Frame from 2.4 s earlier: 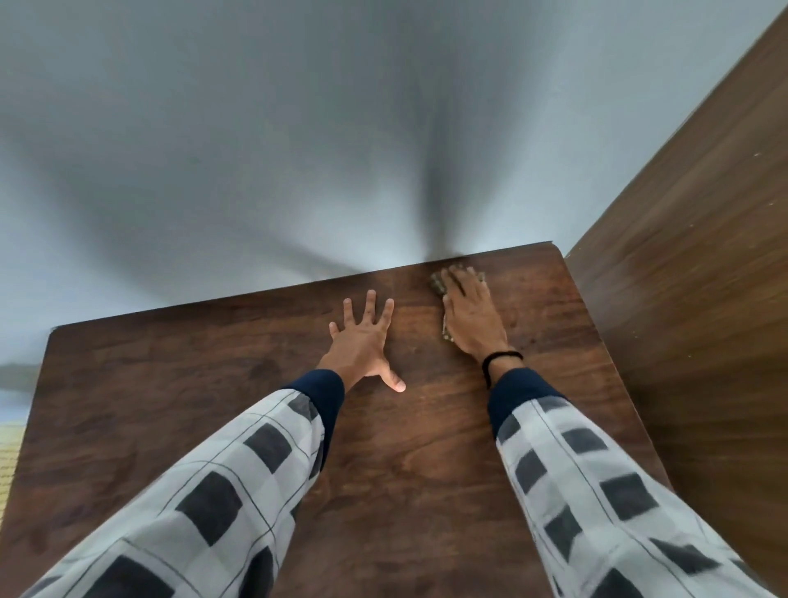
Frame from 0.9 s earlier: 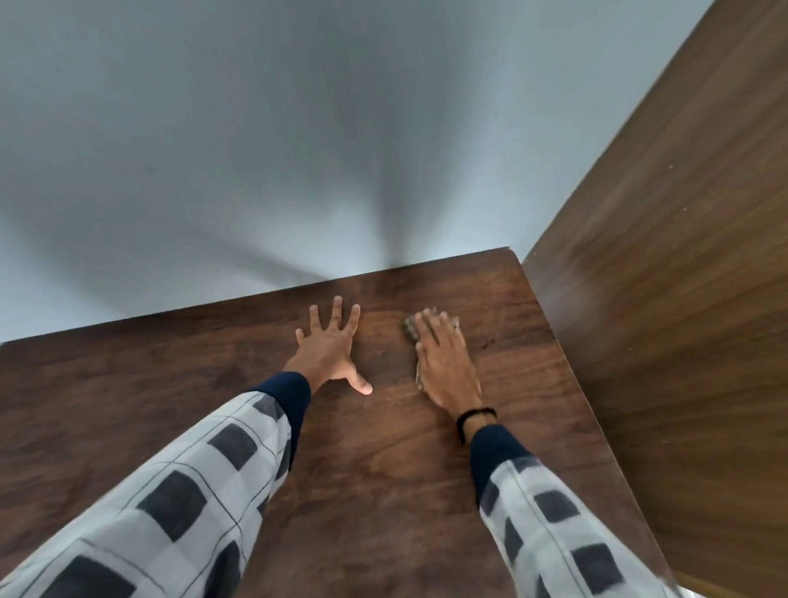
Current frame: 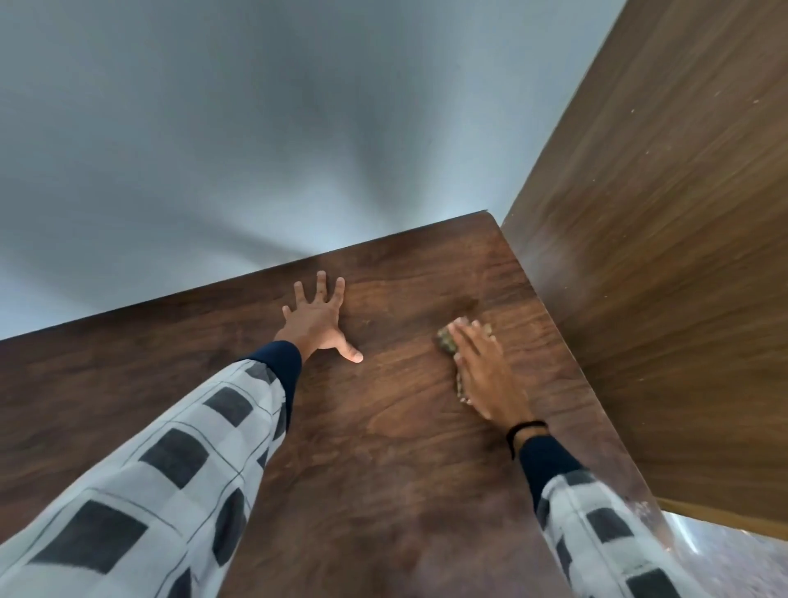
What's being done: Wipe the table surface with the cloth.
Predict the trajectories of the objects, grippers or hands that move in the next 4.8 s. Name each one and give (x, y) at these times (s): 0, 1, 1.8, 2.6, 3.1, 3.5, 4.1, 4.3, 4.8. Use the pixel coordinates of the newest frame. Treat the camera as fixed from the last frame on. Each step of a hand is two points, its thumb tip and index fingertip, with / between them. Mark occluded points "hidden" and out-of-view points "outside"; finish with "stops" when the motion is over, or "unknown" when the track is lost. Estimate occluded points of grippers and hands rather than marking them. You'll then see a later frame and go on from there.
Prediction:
green checkered cloth: (462, 351) (444, 392) (459, 419) (494, 442) (484, 469) (485, 501) (545, 524) (516, 565) (535, 554)
left hand: (359, 366)/(339, 280) (358, 366)/(338, 280) (358, 367)/(339, 281) (432, 460)/(420, 357) stops
right hand: (462, 354)/(455, 328) (446, 400)/(438, 367) (465, 425)/(453, 392) (498, 452)/(489, 414) (482, 482)/(479, 442) (482, 516)/(477, 472) (549, 541)/(541, 495) (520, 591)/(506, 542) (542, 570)/(535, 521)

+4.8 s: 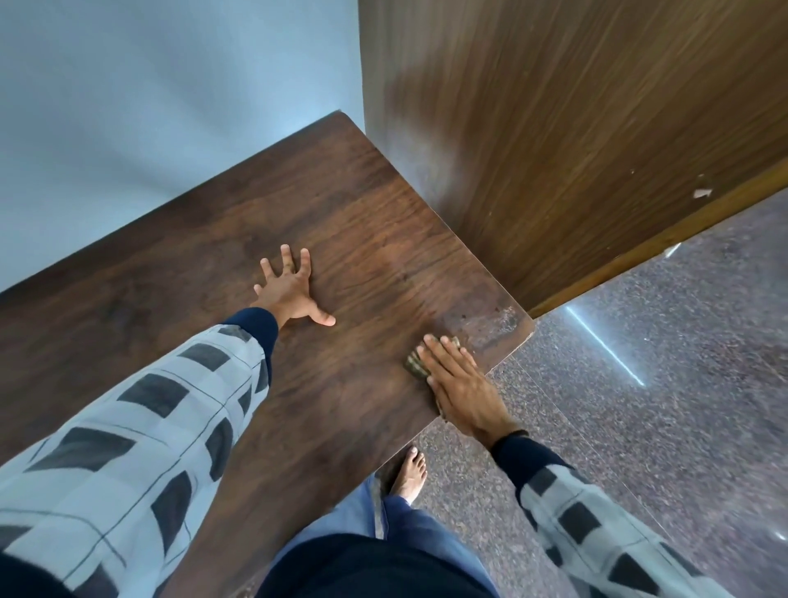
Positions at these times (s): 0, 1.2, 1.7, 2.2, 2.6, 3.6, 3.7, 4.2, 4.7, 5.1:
green checkered cloth: (431, 367) (416, 302) (379, 273) (375, 270) (373, 252) (348, 202) (362, 220) (330, 176) (324, 169) (338, 183)
left hand: (332, 330)/(302, 253) (332, 327)/(302, 250) (336, 295)/(297, 221) (316, 266)/(275, 200) stops
right hand: (437, 376)/(427, 345) (415, 307)/(410, 279) (379, 279)/(371, 254) (378, 278)/(368, 252) (370, 258)/(365, 234) (347, 207)/(342, 186) (361, 224)/(354, 203) (330, 181)/(322, 161) (321, 169)/(317, 155) (332, 183)/(327, 167)

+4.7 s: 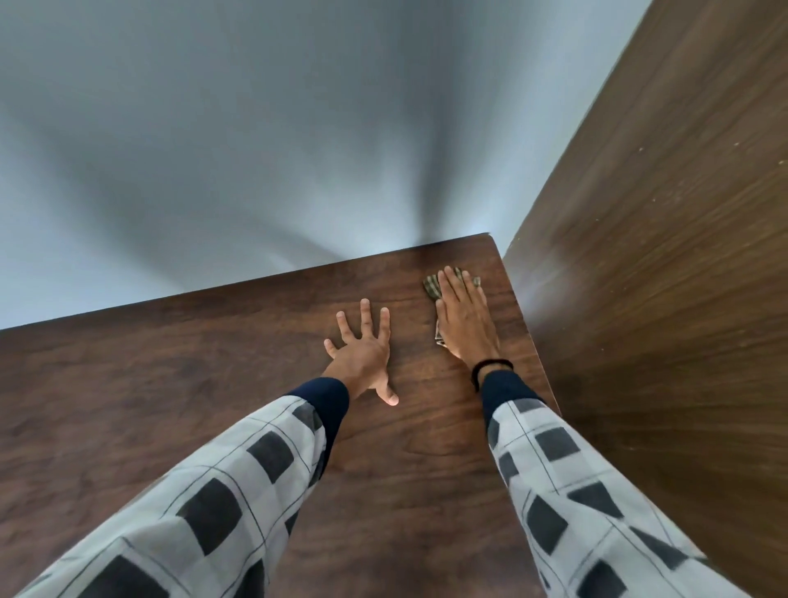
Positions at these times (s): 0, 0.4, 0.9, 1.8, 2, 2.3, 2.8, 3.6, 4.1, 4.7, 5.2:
green checkered cloth: (447, 298) (455, 321) (450, 320) (469, 357) (466, 373) (475, 393) (463, 467) (477, 548) (507, 584) outside (531, 581)
right hand: (444, 301)/(445, 278) (449, 322)/(450, 297) (446, 324)/(446, 299) (465, 359)/(469, 331) (462, 376)/(469, 346) (465, 399)/(477, 368) (463, 476)/(455, 439) (479, 564)/(474, 516) (504, 597)/(502, 548) outside/(552, 575) (534, 593)/(537, 547)

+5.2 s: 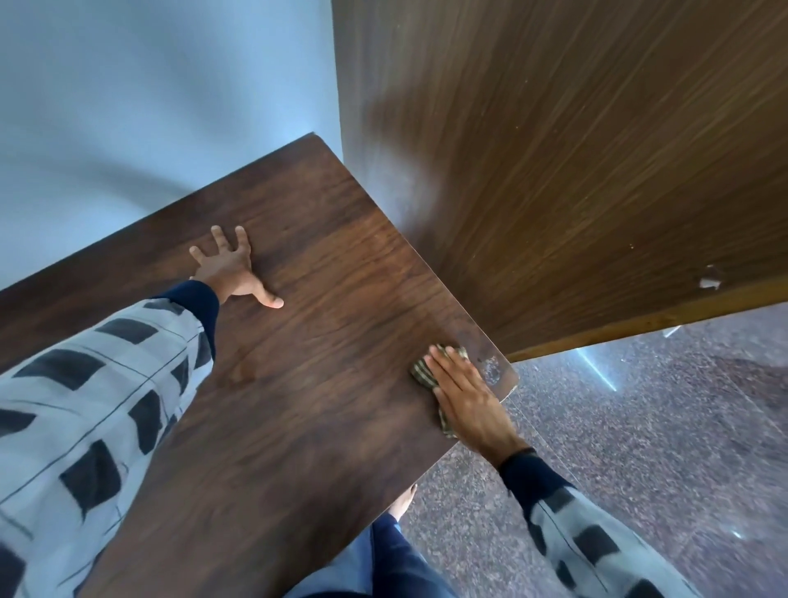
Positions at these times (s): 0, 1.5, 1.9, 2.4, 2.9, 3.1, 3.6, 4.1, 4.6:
green checkered cloth: (437, 380) (453, 382) (465, 378) (479, 359) (445, 353) (442, 358) (423, 376) (421, 321) (416, 290)
left hand: (280, 313)/(239, 230) (372, 364)/(353, 274) (370, 363)/(351, 274) (371, 363)/(351, 273) (370, 364)/(350, 273) (368, 363)/(351, 273) (372, 354)/(350, 267) (341, 321)/(317, 242) (298, 288)/(265, 211)
right hand: (441, 386)/(434, 355) (449, 389)/(446, 358) (460, 384)/(465, 355) (470, 367)/(487, 343) (437, 359)/(446, 329) (438, 367)/(439, 336) (423, 385)/(419, 350) (419, 325)/(413, 294) (410, 291)/(408, 268)

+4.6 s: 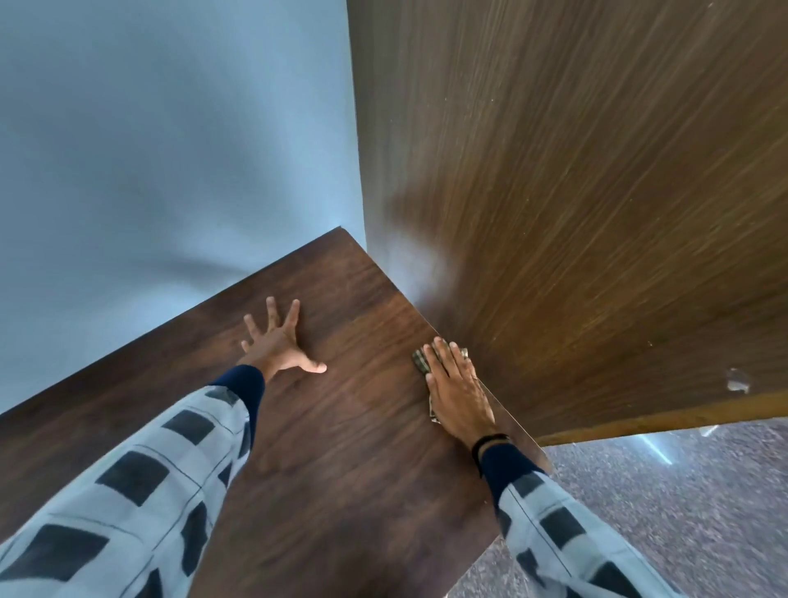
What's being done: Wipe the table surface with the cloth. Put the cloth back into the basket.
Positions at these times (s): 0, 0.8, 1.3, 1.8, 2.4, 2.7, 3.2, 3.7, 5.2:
green checkered cloth: (438, 375) (398, 322) (403, 328) (339, 249) (437, 364) (433, 362) (494, 425) (497, 517) (398, 470)
left hand: (324, 377)/(296, 304) (319, 374)/(291, 301) (319, 374)/(289, 301) (318, 375)/(289, 301) (320, 375)/(293, 301) (359, 404)/(336, 322) (373, 433)/(358, 345) (375, 433)/(360, 346) (372, 452)/(366, 440)
right hand: (433, 376)/(430, 352) (392, 325)/(388, 306) (397, 329)/(395, 309) (334, 250)/(332, 233) (433, 370)/(437, 345) (419, 363)/(425, 342) (486, 429)/(491, 398) (488, 529)/(504, 495) (373, 447)/(363, 452)

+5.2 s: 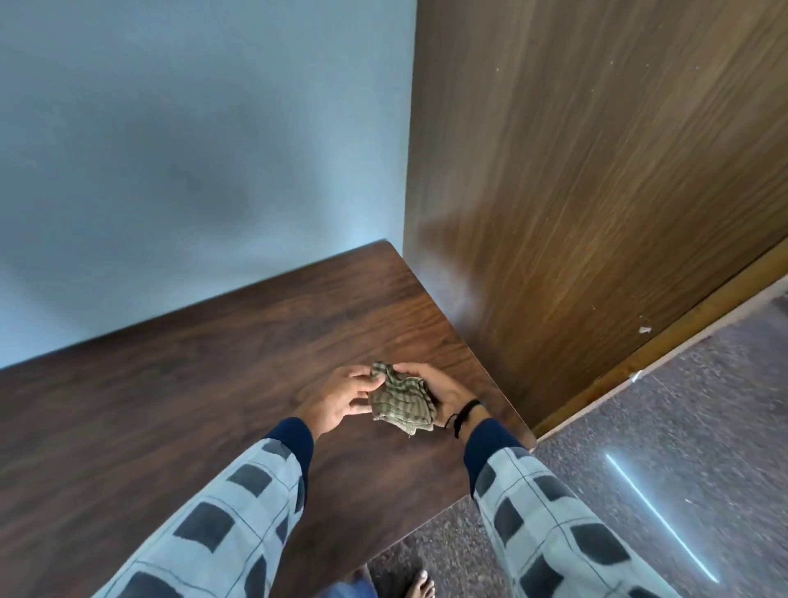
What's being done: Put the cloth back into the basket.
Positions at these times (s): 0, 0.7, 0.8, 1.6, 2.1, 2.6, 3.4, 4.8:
green checkered cloth: (403, 399) (284, 371) (246, 347) outside outside outside outside outside
left hand: (385, 383)/(382, 379) (250, 364)/(251, 365) (212, 344)/(211, 348) outside outside outside outside outside
right hand: (387, 372)/(379, 381) (295, 350)/(308, 363) (255, 322)/(269, 338) outside outside outside outside outside/(12, 513)

